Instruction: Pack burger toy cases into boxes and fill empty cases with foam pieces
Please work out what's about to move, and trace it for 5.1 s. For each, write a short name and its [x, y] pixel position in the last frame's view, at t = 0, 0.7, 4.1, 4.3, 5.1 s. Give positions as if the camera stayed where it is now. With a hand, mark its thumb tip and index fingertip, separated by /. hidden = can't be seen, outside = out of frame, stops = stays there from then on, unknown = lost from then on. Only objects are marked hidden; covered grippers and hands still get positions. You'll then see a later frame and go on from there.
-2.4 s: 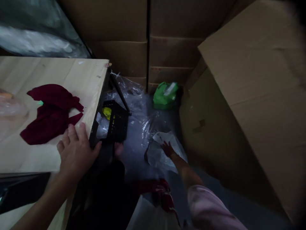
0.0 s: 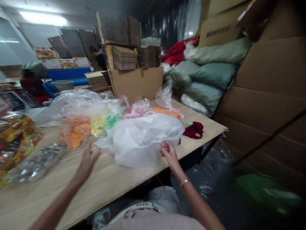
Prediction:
white plastic bag: [143, 139] [127, 126] [153, 128] [155, 141] [192, 178]
left hand: [101, 148]/[96, 140] [100, 116]/[101, 116] [123, 143]/[119, 145] [123, 142]/[120, 146] [160, 160]/[162, 158]
right hand: [163, 147]/[166, 142] [156, 106]/[157, 109] [155, 118]/[153, 119] [160, 139]/[155, 139] [204, 189]/[197, 184]

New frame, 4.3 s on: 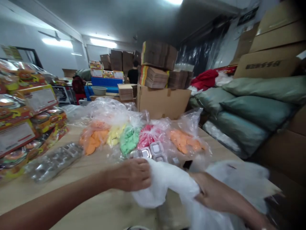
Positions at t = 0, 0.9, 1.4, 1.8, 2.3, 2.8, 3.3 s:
white plastic bag: [179, 181] outside outside outside outside outside outside
left hand: [150, 182]/[144, 186] outside/[195, 225] outside outside outside outside outside
right hand: [194, 191]/[186, 186] outside outside outside outside outside outside

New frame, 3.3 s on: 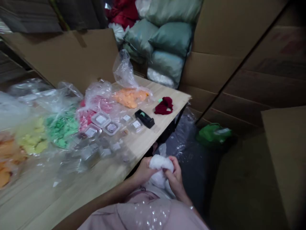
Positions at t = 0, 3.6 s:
left hand: [163, 170]/[160, 167] [46, 152]/[50, 153]
right hand: [164, 168]/[166, 160] [102, 126]/[104, 123]

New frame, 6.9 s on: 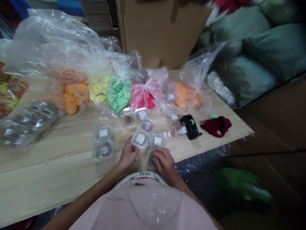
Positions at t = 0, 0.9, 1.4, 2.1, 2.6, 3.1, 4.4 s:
clear case with white label: [140, 140] [109, 153] stops
clear case with burger sticker: hidden [159, 142] [169, 128] stops
clear case with white label: [158, 142] [199, 146] [184, 143] [191, 140] [191, 140] [191, 140] [177, 134]
clear case with white label: [175, 118] [175, 118] [175, 118] [178, 121] [180, 124] [183, 124] [183, 124]
left hand: [140, 148]/[134, 136] [146, 150]/[145, 134] [161, 170]/[172, 156] [163, 131]/[163, 125] [175, 123]/[174, 124] [164, 123]/[158, 115] [167, 130]/[161, 116]
right hand: [156, 157]/[152, 154] [184, 142]/[183, 139] [176, 140]/[173, 140] [189, 139]/[191, 133] [186, 137]/[188, 128] [177, 136]/[177, 131] [173, 116]/[174, 121]

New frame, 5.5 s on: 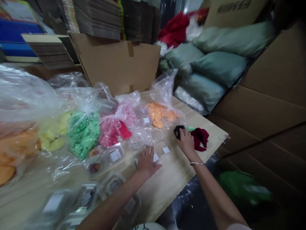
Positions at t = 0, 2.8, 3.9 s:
clear case with burger sticker: [114, 186] [88, 229] outside
left hand: [160, 166]/[152, 148] [92, 227]/[91, 211] outside/[73, 224]
right hand: [176, 140]/[177, 131] outside/[93, 215] outside

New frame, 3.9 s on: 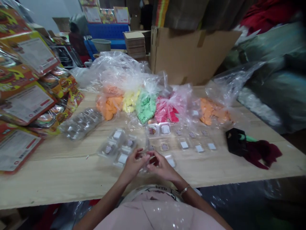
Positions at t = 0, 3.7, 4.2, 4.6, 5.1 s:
long stack of clear plastic cases: [81, 123] outside hidden hidden hidden
right hand: [147, 166]/[146, 155] outside unknown

